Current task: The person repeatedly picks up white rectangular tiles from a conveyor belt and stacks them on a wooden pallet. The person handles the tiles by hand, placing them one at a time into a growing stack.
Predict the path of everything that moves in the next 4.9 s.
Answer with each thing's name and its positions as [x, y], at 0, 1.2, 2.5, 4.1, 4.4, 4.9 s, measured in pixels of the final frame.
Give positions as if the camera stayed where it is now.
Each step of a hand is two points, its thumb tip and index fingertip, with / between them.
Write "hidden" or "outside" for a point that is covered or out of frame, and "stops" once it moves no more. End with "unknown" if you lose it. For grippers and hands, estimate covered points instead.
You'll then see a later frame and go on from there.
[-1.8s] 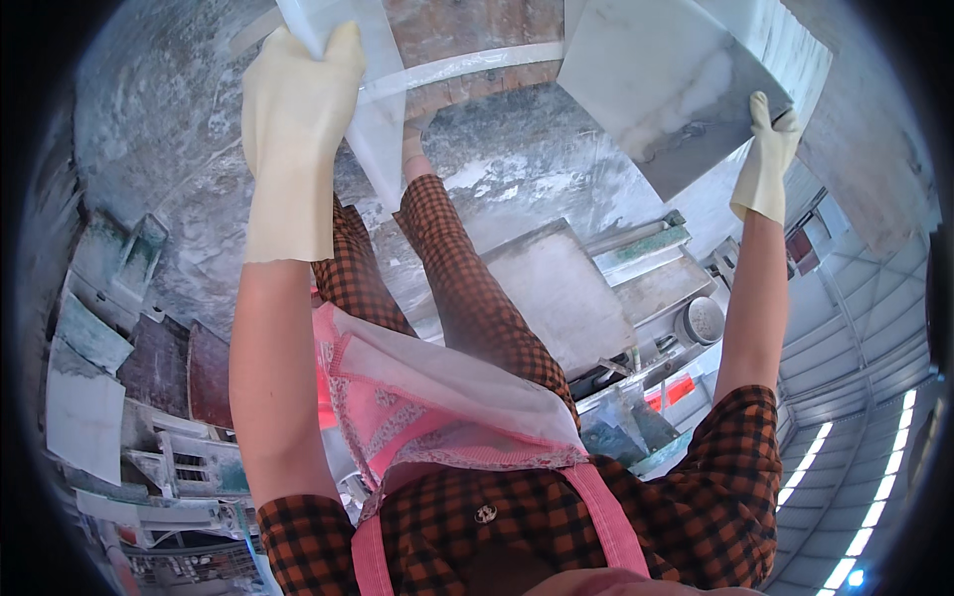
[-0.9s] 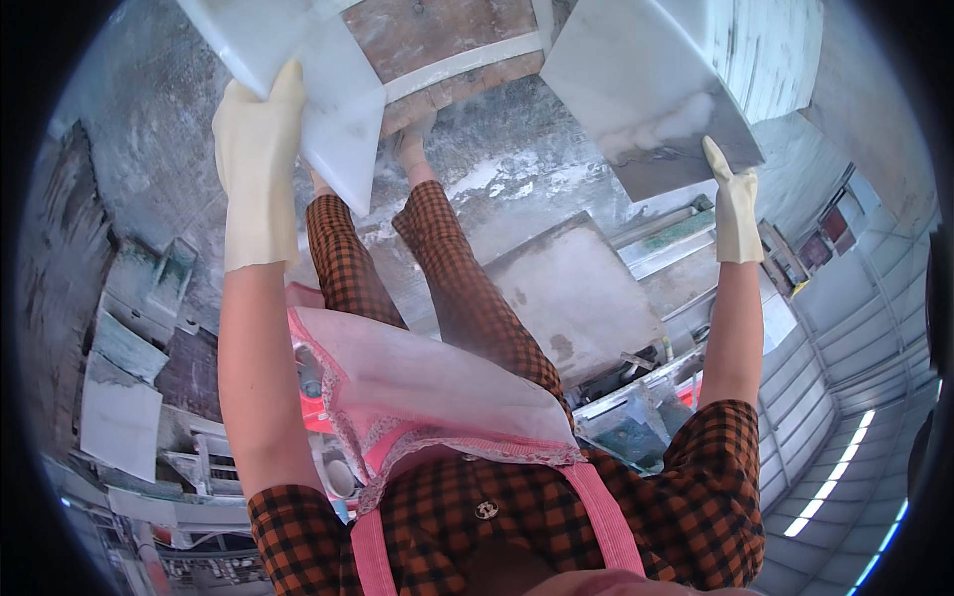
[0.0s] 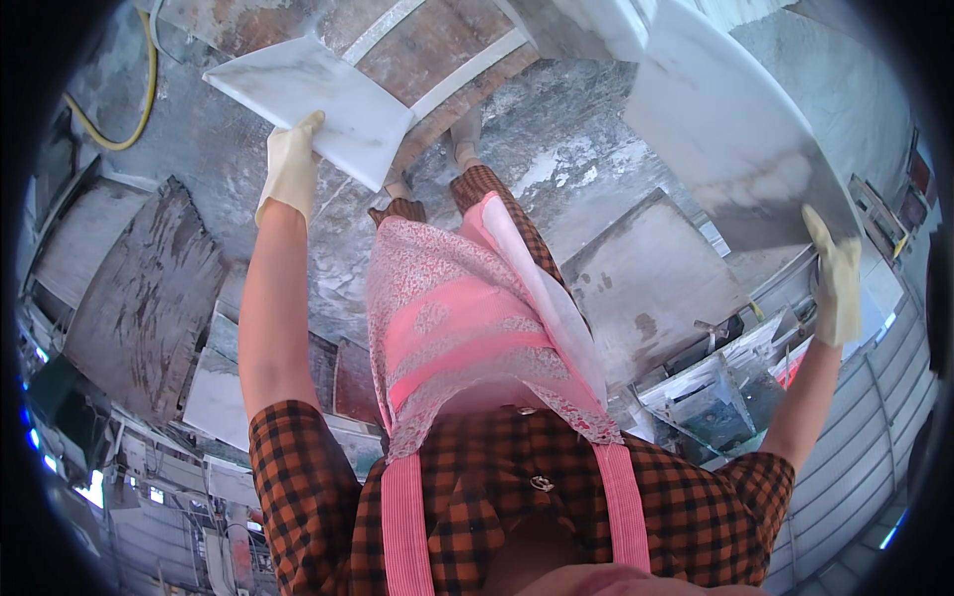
white marble tile with faint veins: [316, 107] [497, 24] [482, 39] stops
white marble tile with a dark grey band: [730, 134] [595, 195] [393, 198] [411, 110] [484, 128] [479, 152]
left hand: [319, 110]/[313, 106] [498, 30]/[480, 22] [375, 279]/[371, 246] [278, 165]/[313, 133] [378, 155]/[372, 150] [356, 190]/[358, 191]
right hand: [811, 225]/[813, 194] [621, 253]/[629, 253] [454, 285]/[432, 279] [450, 140]/[450, 112] [550, 135]/[554, 115] [574, 164]/[570, 150]

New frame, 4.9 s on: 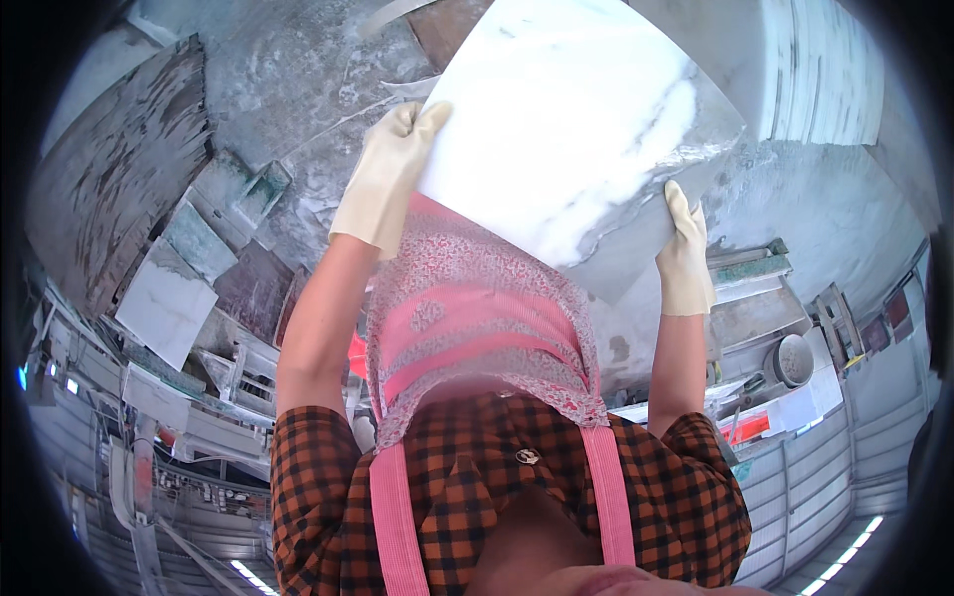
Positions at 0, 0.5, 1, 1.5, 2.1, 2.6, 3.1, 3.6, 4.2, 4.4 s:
white marble tile with a dark grey band: [581, 131] [560, 135] [552, 142] [590, 106] [680, 43] [676, 35] [679, 26] stops
left hand: [447, 108]/[435, 111] [466, 181]/[418, 128] [435, 129]/[422, 141] [439, 125]/[417, 105] [328, 259]/[326, 255] [332, 250]/[327, 244] [320, 186]/[317, 180] [304, 209]/[302, 202] [300, 277]/[297, 272] [300, 265]/[294, 263]
right hand: [671, 187]/[666, 171] [659, 161]/[652, 161] [652, 162]/[641, 158] [649, 149]/[645, 133] [696, 69]/[707, 68] [695, 60]/[715, 53] [737, 165]/[733, 159] [780, 133]/[768, 127] [716, 134]/[713, 139] [733, 120]/[715, 107]

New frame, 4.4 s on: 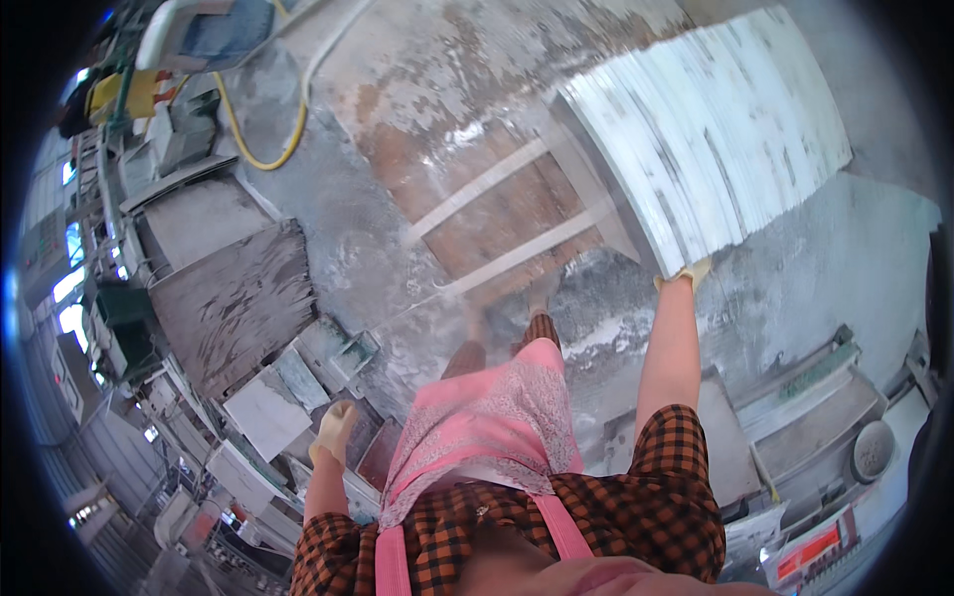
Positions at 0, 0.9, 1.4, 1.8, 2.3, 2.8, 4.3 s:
white marble tile with thin brown veins: hidden [269, 481] [269, 481] [269, 481] [280, 485] [274, 491] [381, 467]
left hand: [354, 409]/[354, 407] [363, 443]/[370, 439] [383, 507]/[383, 500] [335, 519]/[334, 514] [296, 489]/[303, 488] [287, 498]/[292, 491] [395, 468]/[401, 457]
right hand: [703, 242]/[692, 235] [337, 267]/[344, 237] [382, 295]/[381, 287] [259, 388]/[264, 381] [273, 413]/[293, 408] [241, 471]/[252, 465] [388, 479]/[392, 469]

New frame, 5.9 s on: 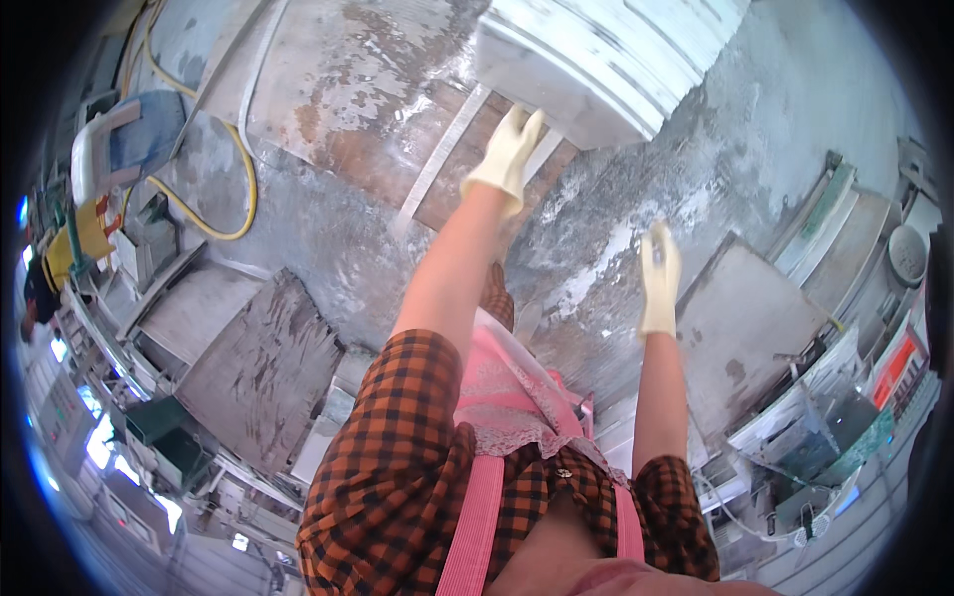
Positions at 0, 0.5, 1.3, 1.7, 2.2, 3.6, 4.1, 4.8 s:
white marble tile with a grey corner: [320, 510] [320, 510] [320, 510] [328, 506] [329, 513] [485, 380] [625, 309] [501, 110]
left hand: [526, 146]/[532, 117] [355, 374]/[357, 371] [376, 518]/[378, 511] [350, 505]/[355, 505] [352, 523]/[351, 514] [460, 376]/[483, 364] [531, 242]/[533, 242] [495, 115]/[505, 112]
right hand: [644, 235]/[653, 222] [633, 296]/[632, 295] [531, 275]/[538, 267] [474, 349]/[483, 326] [476, 372]/[483, 350] [547, 383]/[519, 364] [625, 325]/[627, 311] [563, 168]/[552, 163]

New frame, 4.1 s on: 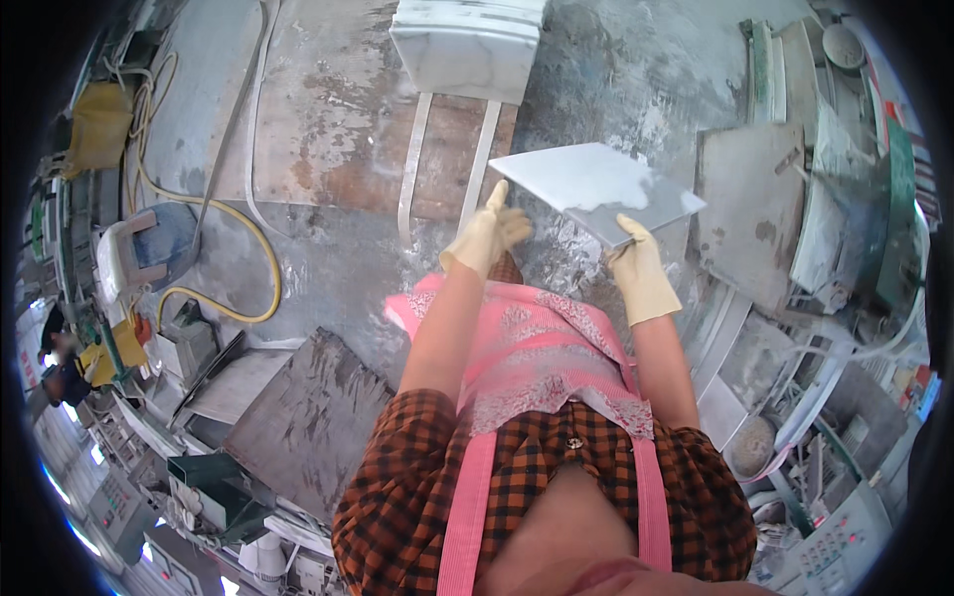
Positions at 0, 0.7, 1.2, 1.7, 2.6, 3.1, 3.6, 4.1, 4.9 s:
white marble tile with a grey corner: [599, 188] [452, 115] [454, 83] [460, 58] stops
left hand: [510, 190]/[518, 199] [449, 120]/[457, 118] [458, 67]/[458, 74] [375, 328]/[378, 336] [348, 320]/[344, 327] [344, 265]/[332, 280] [373, 249]/[363, 275] [366, 203]/[362, 212] [377, 95]/[373, 103]
right hand: [619, 217]/[618, 209] [519, 139]/[511, 142] [537, 90]/[522, 95] [657, 230]/[665, 233] [619, 53]/[612, 67] [578, 51]/[582, 55] [545, 39]/[558, 25] [660, 206]/[654, 221] [711, 266]/[700, 273]

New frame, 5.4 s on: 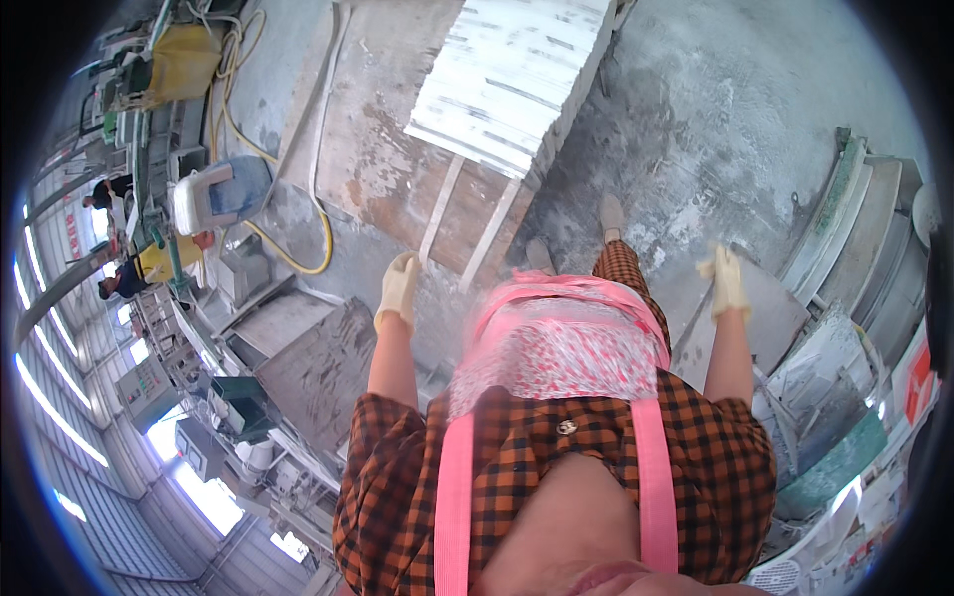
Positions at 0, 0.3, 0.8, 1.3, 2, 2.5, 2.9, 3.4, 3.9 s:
left hand: [413, 260]/[413, 255] [422, 324]/[422, 320] [427, 298]/[429, 297] [441, 241]/[443, 236] [408, 237]/[407, 230] [443, 235]/[445, 231] [448, 313]/[452, 308] [482, 168]/[469, 141] [503, 138]/[499, 115]
right hand: [717, 243]/[707, 243] [684, 213]/[678, 217] [733, 242]/[725, 241] [722, 323]/[712, 321] [708, 298]/[698, 296] [717, 325]/[712, 326] [685, 191]/[686, 197] [466, 46]/[477, 43] [438, 66]/[445, 62]

